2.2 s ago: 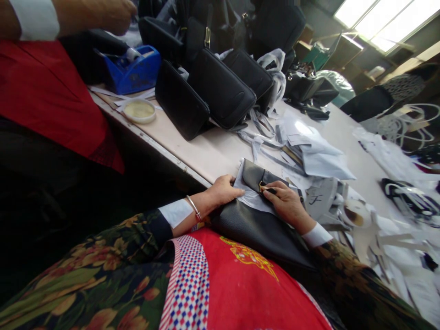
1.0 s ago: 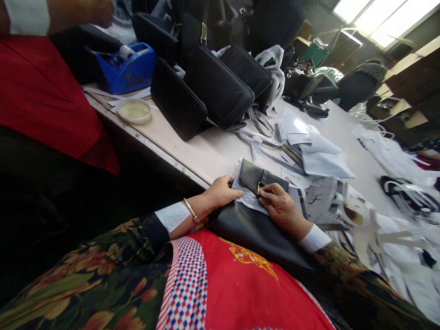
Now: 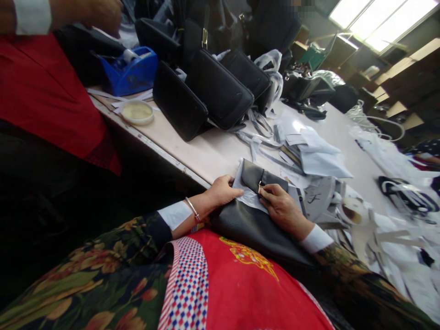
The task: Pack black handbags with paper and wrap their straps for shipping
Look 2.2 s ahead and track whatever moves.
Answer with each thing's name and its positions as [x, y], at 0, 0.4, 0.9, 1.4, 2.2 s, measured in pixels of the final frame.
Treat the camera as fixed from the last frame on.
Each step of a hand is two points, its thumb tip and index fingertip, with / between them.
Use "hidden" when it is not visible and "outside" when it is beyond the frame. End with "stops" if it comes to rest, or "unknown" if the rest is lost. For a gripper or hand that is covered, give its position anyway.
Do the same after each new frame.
left hand: [242, 192]/[240, 187] [243, 191]/[239, 187] [242, 192]/[240, 186] [242, 192]/[238, 187] [248, 167]/[243, 182]
right hand: [262, 199]/[255, 193] [259, 195]/[253, 190] [263, 197]/[256, 191] [259, 198]/[252, 196] [284, 209]/[280, 196]

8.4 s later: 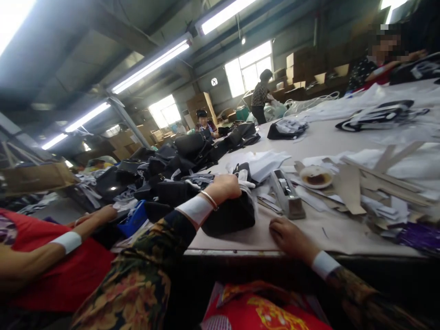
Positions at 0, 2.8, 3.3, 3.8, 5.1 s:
black handbag with gold clasp: [230, 209] [208, 237] stops
bag strap in white wrapping: hidden [196, 187] [184, 195] [188, 216] [180, 189]
left hand: [239, 189]/[234, 185] [178, 178]/[183, 180] [193, 194]/[196, 192] [184, 219]/[193, 217] [135, 174]/[145, 180]
right hand: [273, 231]/[270, 234] [318, 269]/[318, 257] [201, 187]/[195, 195] unknown

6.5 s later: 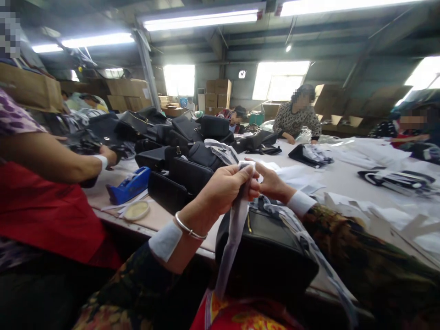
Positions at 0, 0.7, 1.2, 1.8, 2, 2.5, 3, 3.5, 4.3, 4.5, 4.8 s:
bag strap in white wrapping: [241, 197] [247, 197] [247, 178] [236, 185] [239, 184] [250, 186] [245, 187] [246, 186] [257, 197] [251, 198] [248, 201]
left hand: [259, 164]/[257, 176] [254, 207]/[252, 213] [261, 182]/[259, 187] [256, 204]/[256, 208] [255, 205]/[256, 211] [256, 209]/[251, 213] [255, 210]/[252, 216] [250, 215]/[253, 226] [256, 221]/[254, 229] [253, 223]/[257, 230] [252, 215]/[249, 220]
right hand: [247, 181]/[243, 160] [263, 171]/[258, 155] [247, 215]/[249, 221] [260, 197]/[260, 210] [253, 202]/[257, 212] [260, 213]/[254, 217] [260, 209]/[254, 212] [249, 211]/[254, 221] [250, 218]/[250, 226] [248, 215]/[250, 224] [255, 220]/[251, 227]

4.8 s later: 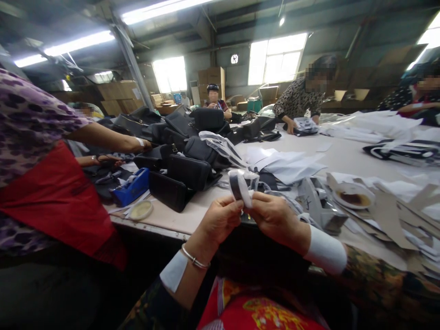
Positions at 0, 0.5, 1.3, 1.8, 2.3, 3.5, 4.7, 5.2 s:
bag strap in white wrapping: [241, 190] [249, 193] [253, 192] [255, 187] [254, 189] [256, 192] [250, 195] [253, 198]
left hand: [244, 203]/[243, 208] [253, 214]/[257, 217] [257, 208]/[257, 211] [260, 190]/[249, 195] [259, 202]/[252, 208] [263, 186]/[250, 197] [252, 187]/[247, 194] [256, 207]/[253, 205]
right hand: [249, 208]/[246, 216] [251, 201]/[254, 210] [255, 190]/[263, 200] [255, 203]/[252, 205] [253, 192]/[260, 197] [254, 193]/[261, 201] [250, 198]/[257, 201] [251, 192]/[256, 200]

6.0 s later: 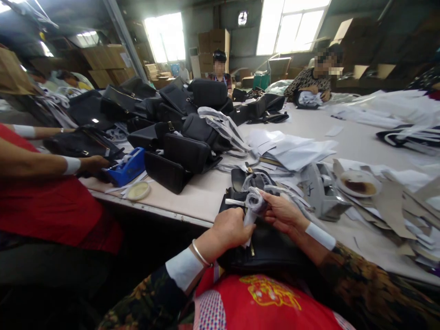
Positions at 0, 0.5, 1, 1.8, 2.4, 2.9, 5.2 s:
bag strap in white wrapping: [254, 205] [253, 216] [251, 223] [254, 217] [261, 222] stops
left hand: [254, 226]/[244, 223] [250, 229]/[245, 230] [252, 228]/[248, 227] [256, 225]/[256, 226] [261, 239]/[256, 239] [263, 230]/[261, 236] [267, 227]/[256, 243]
right hand: [259, 191]/[261, 201] [256, 209]/[263, 219] [252, 233]/[255, 238] [254, 232]/[256, 234] [258, 225]/[253, 231] [256, 223]/[253, 231] [362, 218]/[364, 225]

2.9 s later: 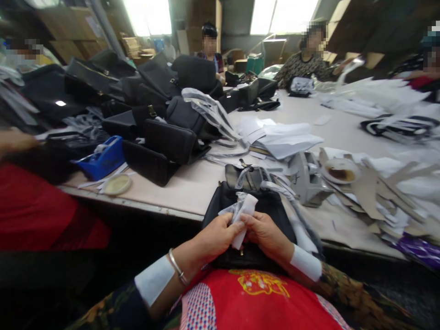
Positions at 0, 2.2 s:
right hand: [241, 214]/[239, 222] [340, 203]/[341, 210]

